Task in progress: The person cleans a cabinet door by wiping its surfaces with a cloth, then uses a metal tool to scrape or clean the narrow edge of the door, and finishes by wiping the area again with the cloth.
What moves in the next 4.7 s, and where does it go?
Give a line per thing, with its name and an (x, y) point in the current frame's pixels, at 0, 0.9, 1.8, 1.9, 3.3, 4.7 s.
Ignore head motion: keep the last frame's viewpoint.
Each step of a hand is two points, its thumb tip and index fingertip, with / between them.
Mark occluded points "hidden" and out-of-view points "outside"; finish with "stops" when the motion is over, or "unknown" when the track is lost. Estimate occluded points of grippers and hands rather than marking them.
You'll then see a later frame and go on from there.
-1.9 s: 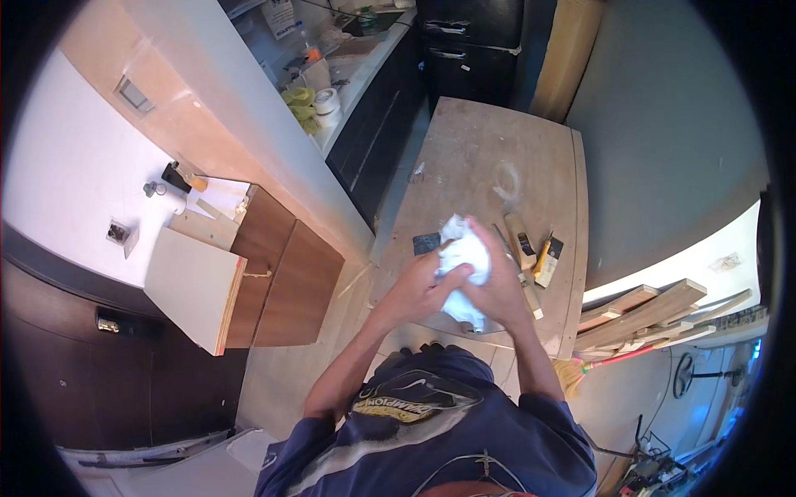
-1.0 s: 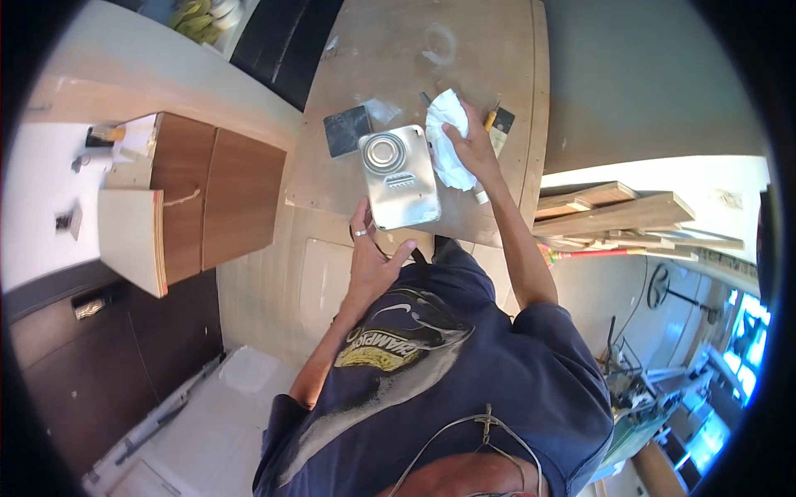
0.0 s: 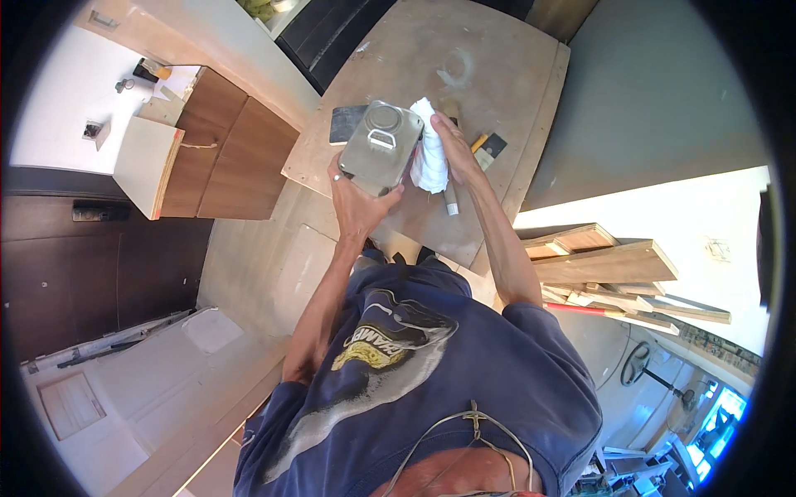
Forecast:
white cloth: (428, 152) (458, 127) (463, 125) (463, 124) (422, 152) (166, 102)
rectangular metal can: (379, 149) (429, 108) (442, 104) (442, 103) (372, 163) hidden
left hand: (401, 186)/(345, 152) (445, 140)/(394, 98) (460, 133)/(410, 91) (460, 133)/(410, 90) (418, 196)/(347, 177) (141, 210)/(136, 207)
right hand: (435, 115)/(425, 113) (461, 94)/(450, 95) (467, 95)/(456, 96) (467, 95)/(456, 96) (409, 117)/(404, 113) (152, 99)/(151, 95)

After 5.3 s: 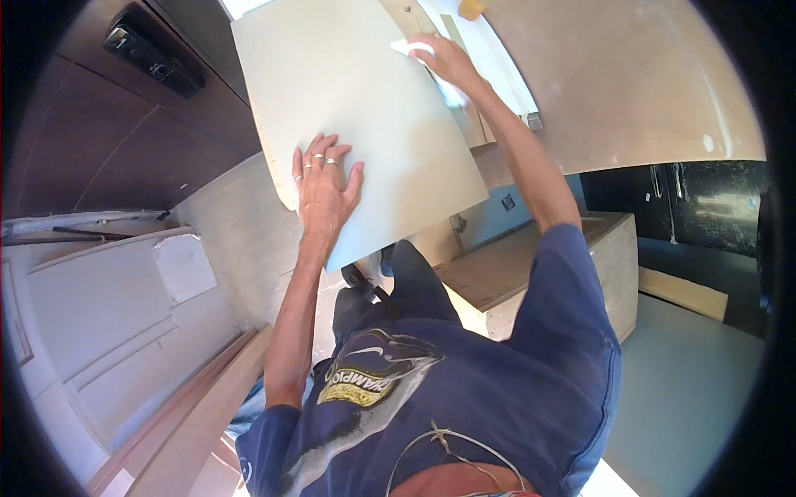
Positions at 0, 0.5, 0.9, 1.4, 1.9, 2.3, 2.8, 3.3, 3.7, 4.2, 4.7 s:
white cloth: (438, 75) (443, 98) (443, 96) (426, 73) (397, 28) (407, 44) (394, 25) (385, 6) (384, 2) (385, 10) (396, 17)
left hand: (357, 166)/(347, 150) (339, 162)/(324, 146) (336, 158)/(320, 143) (337, 160)/(319, 145) (336, 164)/(320, 147) (337, 166)/(320, 147) stops
right hand: (412, 53)/(412, 44) (420, 70)/(415, 59) (420, 67)/(414, 59) (405, 52)/(401, 44) (375, 9)/(372, 3) (383, 18)/(378, 10) (367, 0)/outside outside outside outside outside

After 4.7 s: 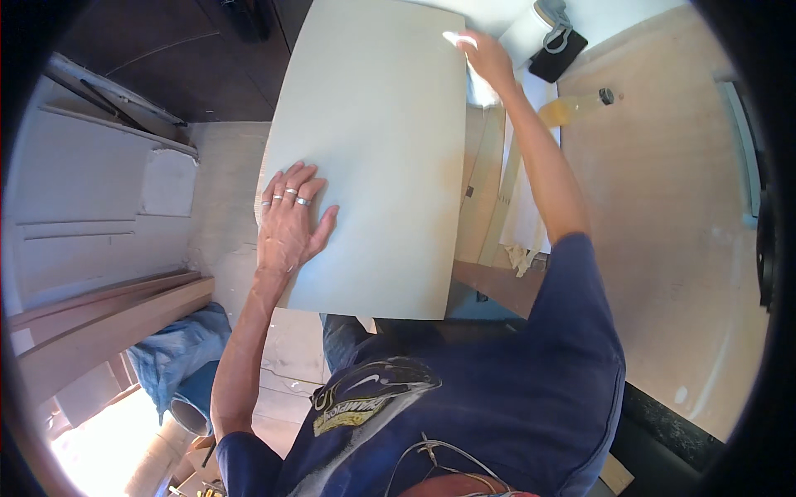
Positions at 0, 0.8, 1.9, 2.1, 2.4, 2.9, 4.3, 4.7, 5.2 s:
white cloth: (476, 78) (473, 49) (428, 48) (433, 36) (465, 57) (421, 36) (465, 174) (467, 156) (488, 177)
right hand: (458, 40)/(460, 32) (439, 20)/(439, 12) (400, 13)/(403, 4) (403, 11)/(407, 3) (428, 27)/(428, 18) (386, 8)/outside (454, 133)/(455, 119) (456, 119)/(456, 107) (460, 131)/(459, 118)

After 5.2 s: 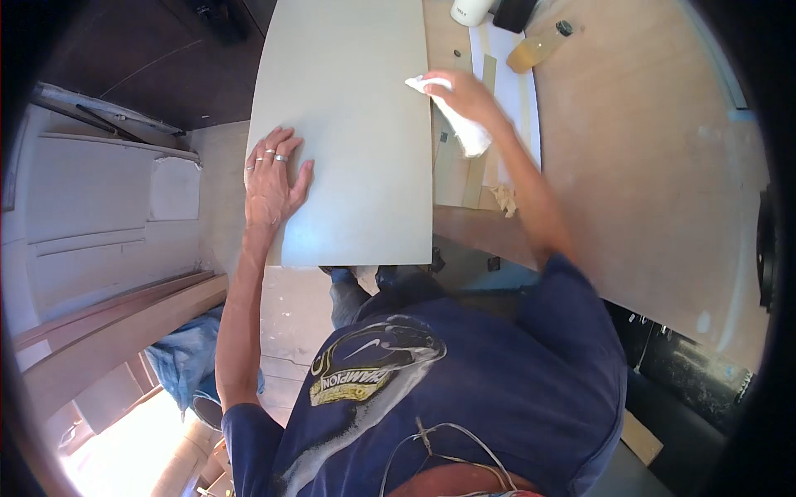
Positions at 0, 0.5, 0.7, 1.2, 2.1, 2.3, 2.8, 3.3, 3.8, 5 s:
white cloth: (460, 123) (451, 175) (448, 118) (452, 242) (460, 233) (458, 240) (451, 261) (452, 257) (457, 240) (300, 97)
left hand: (302, 165)/(295, 143) (303, 165)/(294, 142) (304, 165)/(297, 142) (309, 162)/(301, 138) (307, 167)/(305, 141) (300, 165)/(298, 140) (295, 163)/(295, 139) (296, 161)/(295, 137) (300, 161)/(299, 138) (224, 206)/(229, 200)
right hand: (423, 82)/(423, 73) (422, 123)/(422, 112) (422, 84)/(422, 77) (427, 196)/(429, 181) (445, 191)/(451, 177) (440, 194)/(444, 179) (433, 213)/(434, 198) (435, 212)/(434, 195) (441, 194)/(440, 176) (269, 73)/(277, 63)

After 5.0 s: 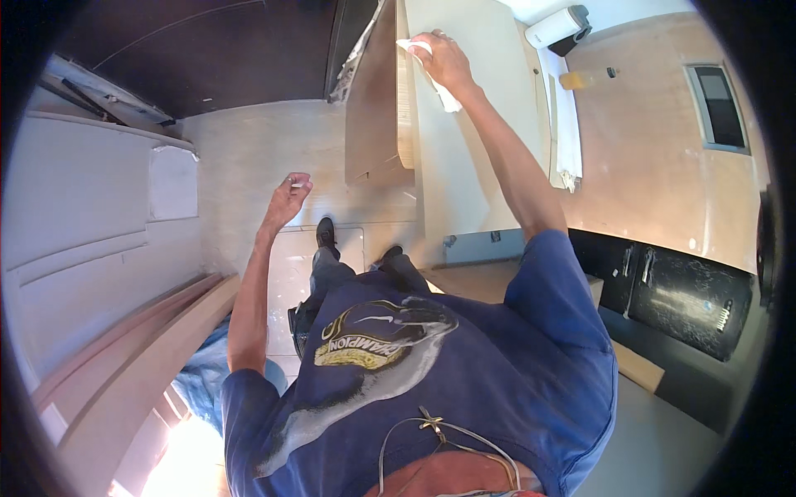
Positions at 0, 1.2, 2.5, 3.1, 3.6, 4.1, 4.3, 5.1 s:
white cloth: (440, 84) (489, 36) (436, 4) (476, 44) (478, 47) (470, 44) (458, 40) (462, 80)
flat metal scraper tool: hidden hidden (282, 70) outside (400, 2) (401, 1) (402, 3) (416, 0)
left hand: (309, 184)/(306, 178) (287, 183)/(286, 179) (292, 61)/(303, 62) outside (407, 8)/outside (407, 6)/outside (407, 9)/(420, 0) (426, 1)/outside
right hand: (412, 54)/(414, 46) (486, 7)/(493, 8) outside/(454, 2) (486, 17)/(493, 21) (485, 18)/(491, 22) (482, 14)/(487, 16) (465, 9)/(471, 13) (500, 74)/(495, 75)

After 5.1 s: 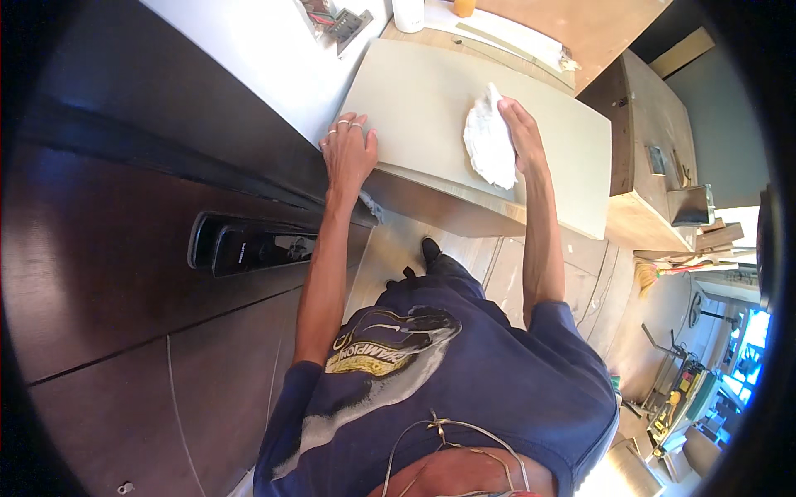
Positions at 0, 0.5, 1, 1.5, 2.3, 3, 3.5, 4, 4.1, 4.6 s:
white cloth: (490, 140) (486, 161) (484, 161) (461, 122) (417, 135) (418, 169) (434, 151) (472, 102) (439, 123) (415, 84)
flat metal scraper tool: (364, 141) (362, 130) (358, 122) (331, 163) (334, 180) (332, 173) hidden hidden hidden hidden
left hand: (372, 133)/(364, 118) (370, 126)/(365, 117) (367, 118)/(364, 118) (349, 120)/(351, 110) (348, 118)/(351, 103) (344, 119)/(348, 102) (404, 119)/(401, 107) (349, 111)/(342, 102) stops
right hand: (499, 103)/(488, 103) (494, 124)/(486, 124) (490, 125)/(484, 125) (435, 90)/(438, 81) (373, 104)/(377, 99) (381, 148)/(383, 139) (432, 109)/(419, 100) (433, 78)/(433, 65) (402, 110)/(400, 98) (383, 87)/(383, 80)

